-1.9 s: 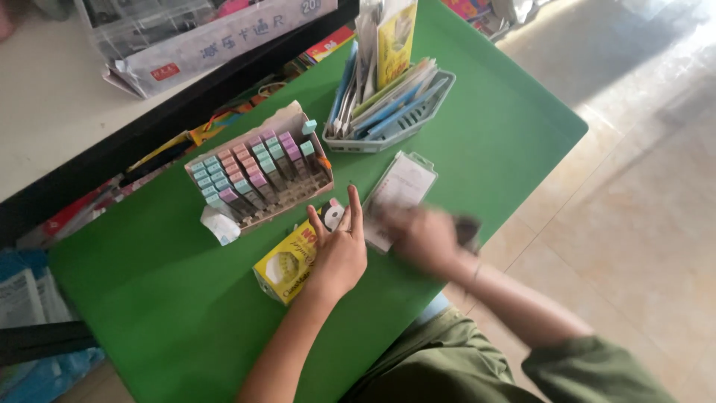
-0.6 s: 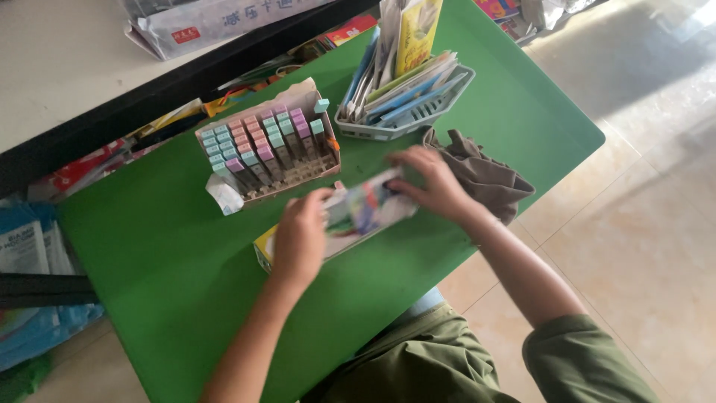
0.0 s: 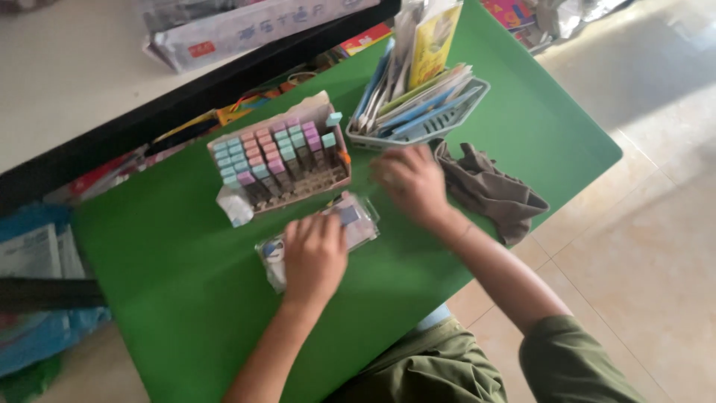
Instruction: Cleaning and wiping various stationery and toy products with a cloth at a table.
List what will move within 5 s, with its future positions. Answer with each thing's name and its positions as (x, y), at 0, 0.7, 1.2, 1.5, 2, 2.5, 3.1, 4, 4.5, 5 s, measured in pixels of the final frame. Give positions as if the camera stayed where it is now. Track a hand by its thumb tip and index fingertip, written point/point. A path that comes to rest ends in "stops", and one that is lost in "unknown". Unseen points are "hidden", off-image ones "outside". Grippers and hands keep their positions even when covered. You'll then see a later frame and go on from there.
dark grey-brown cloth: (492, 193) (492, 193) (514, 181) (488, 188) (508, 198) (486, 226) (476, 237) (450, 218) (455, 228) (451, 259)
blue duck-print stationery case: (423, 111) (415, 100) (390, 216) (401, 215) (411, 214) (409, 211) (409, 215) (400, 217) (401, 215) (400, 198)
left hand: (343, 229)/(332, 210) (394, 131)/(381, 94) (387, 198)/(374, 186) (403, 234)/(371, 191) (404, 238)/(389, 200) (399, 237)/(383, 199) (396, 241)/(384, 205) (406, 272)/(388, 240) (399, 266)/(392, 237) (395, 249)/(387, 221)
right hand: (377, 177)/(376, 164) (442, 90)/(434, 80) (435, 189)/(444, 147) (455, 175)/(450, 153) (436, 187)/(431, 169) (419, 229)/(409, 207) (404, 241)/(395, 220) (422, 194)/(418, 180) (421, 215)/(417, 188) (402, 226)/(388, 208)

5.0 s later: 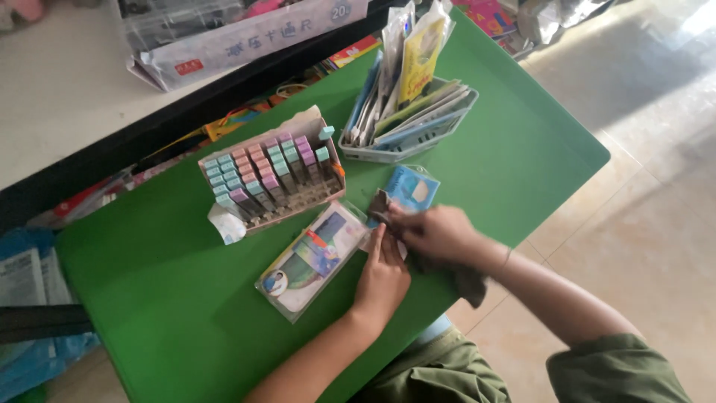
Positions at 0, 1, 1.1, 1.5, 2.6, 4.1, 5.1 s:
dark grey-brown cloth: (456, 272) (456, 276) (464, 270) (477, 274) (458, 293) (459, 259) (465, 269)
left hand: (399, 262)/(390, 234) (397, 261)/(390, 236) (396, 260)/(390, 236) (395, 261)/(389, 240) (406, 280)/(386, 248) (398, 275)/(382, 250) (393, 234)/(363, 202)
right hand: (406, 238)/(391, 221) (390, 239)/(373, 219) (405, 227)/(388, 210) (433, 222)/(420, 202) (412, 254)/(407, 241) (403, 209)/(385, 186) (444, 200)/(441, 191)

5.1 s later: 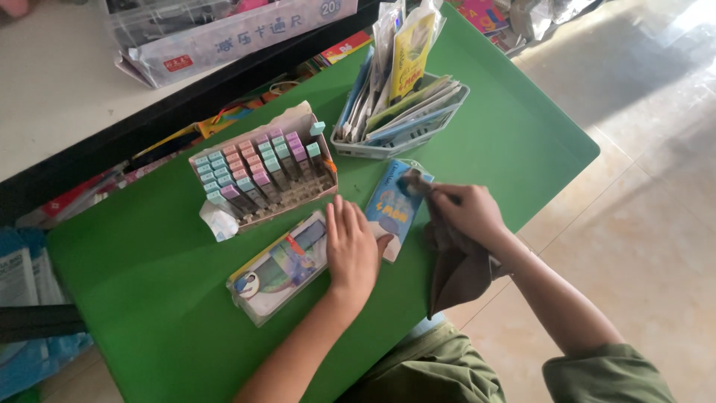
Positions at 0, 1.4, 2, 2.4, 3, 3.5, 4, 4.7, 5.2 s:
dark grey-brown cloth: (456, 266) (464, 235) (445, 253) (448, 255) (450, 269) (441, 278) (440, 263) (439, 267) (442, 248)
left hand: (385, 233)/(355, 202) (373, 243)/(375, 227) (381, 256)/(377, 248) (380, 257)/(375, 247) (378, 259)/(373, 247) (375, 265)/(371, 247) (372, 273)/(370, 245) (376, 277)/(372, 269) (376, 272)/(372, 268)
right hand: (435, 199)/(433, 189) (486, 182)/(478, 176) (414, 192)/(413, 188) (417, 187)/(416, 182) (415, 220)/(418, 219) (409, 220)/(402, 212) (404, 202)/(394, 191) (382, 229)/(365, 216) (395, 208)/(383, 195)

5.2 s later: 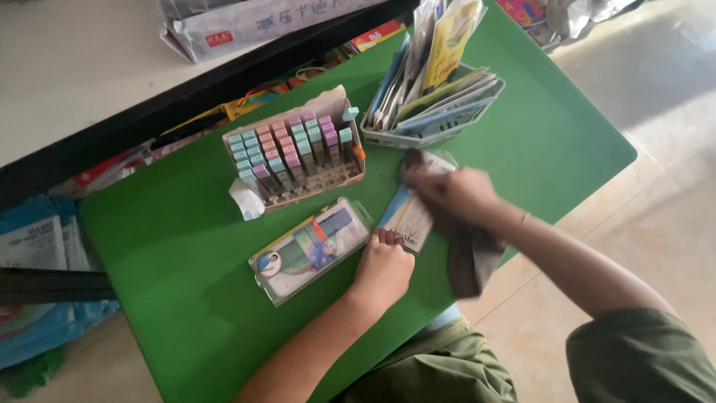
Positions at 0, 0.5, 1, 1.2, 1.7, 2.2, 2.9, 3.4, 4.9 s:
dark grey-brown cloth: (470, 246) (471, 250) (469, 274) (486, 262) (496, 227) (522, 218) (522, 218) (522, 218) (494, 240)
blue duck-print stationery case: (415, 205) (414, 201) (422, 195) (430, 196) (419, 204) (407, 221) (309, 252) stops
blue duck-print stationery case: hidden hidden hidden hidden (446, 116) (446, 116) (446, 116) (459, 114) (421, 215)
left hand: (397, 265)/(392, 261) (397, 259)/(394, 258) (400, 261)/(398, 261) (402, 257)/(398, 249) (422, 248)/(405, 201) (370, 230)/(366, 229) (365, 201)/(363, 183) (422, 126)/(421, 117) (415, 254)/(400, 221)
right hand: (420, 201)/(408, 188) (416, 196)/(408, 190) (411, 241)/(391, 225) (434, 229)/(416, 217) (468, 153)/(469, 142) (445, 193)/(444, 174) (432, 150)/(432, 139) (476, 120)/(467, 103) (443, 202)/(451, 212)

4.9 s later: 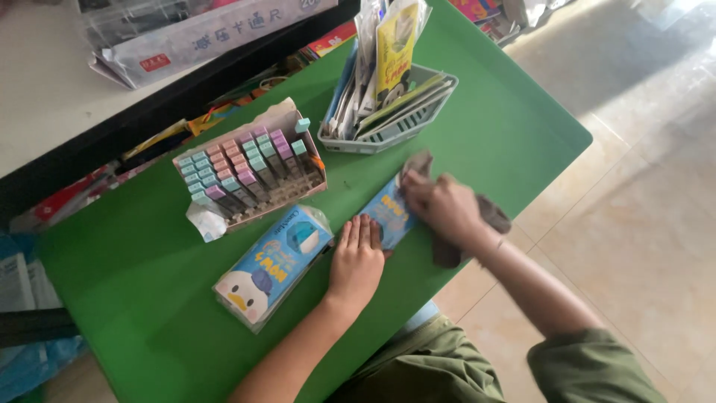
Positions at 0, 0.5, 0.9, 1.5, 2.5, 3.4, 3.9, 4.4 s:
dark grey-brown cloth: (459, 229) (445, 266) (437, 266) (468, 246) (451, 263) (448, 245) (448, 261) (458, 254)
left hand: (387, 252)/(369, 221) (387, 262)/(376, 225) (382, 262)/(374, 233) (382, 259)/(378, 227) (386, 260)/(379, 227) (385, 245)/(378, 213) (387, 246)/(357, 213) (390, 252)/(364, 207)
right hand: (409, 198)/(418, 206) (382, 233)/(371, 212) (384, 238)/(370, 221) (427, 199)/(415, 179) (412, 233)/(400, 221) (407, 221)/(398, 208) (410, 234)/(404, 225) (423, 216)/(420, 207)

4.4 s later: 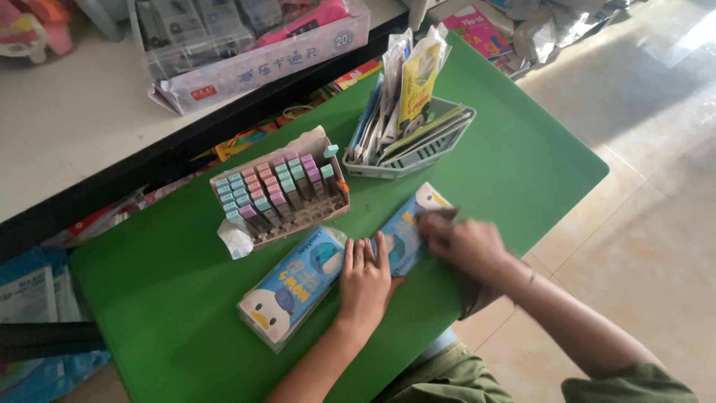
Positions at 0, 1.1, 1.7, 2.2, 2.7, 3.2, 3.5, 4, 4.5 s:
dark grey-brown cloth: (470, 280) (466, 272) (474, 263) (469, 282) (465, 276) (477, 258) (465, 270) (463, 275) (475, 274)
blue duck-print stationery case: (409, 228) (410, 224) (430, 211) (411, 225) (403, 227) (412, 224) (407, 225) (409, 223) (413, 227)
left hand: (401, 276)/(376, 232) (376, 270)/(384, 223) (392, 244)/(392, 231) (391, 271)/(391, 243) (394, 270)/(390, 246) (402, 264)/(398, 240) (396, 271)/(389, 244) (400, 283)/(375, 250) (403, 274)/(380, 255)
right hand: (433, 241)/(431, 232) (392, 270)/(391, 256) (466, 188)/(472, 167) (415, 253)/(404, 237) (422, 229)/(424, 225) (431, 198)/(424, 183) (415, 223)/(400, 211) (402, 223)/(395, 212) (437, 231)/(431, 219)

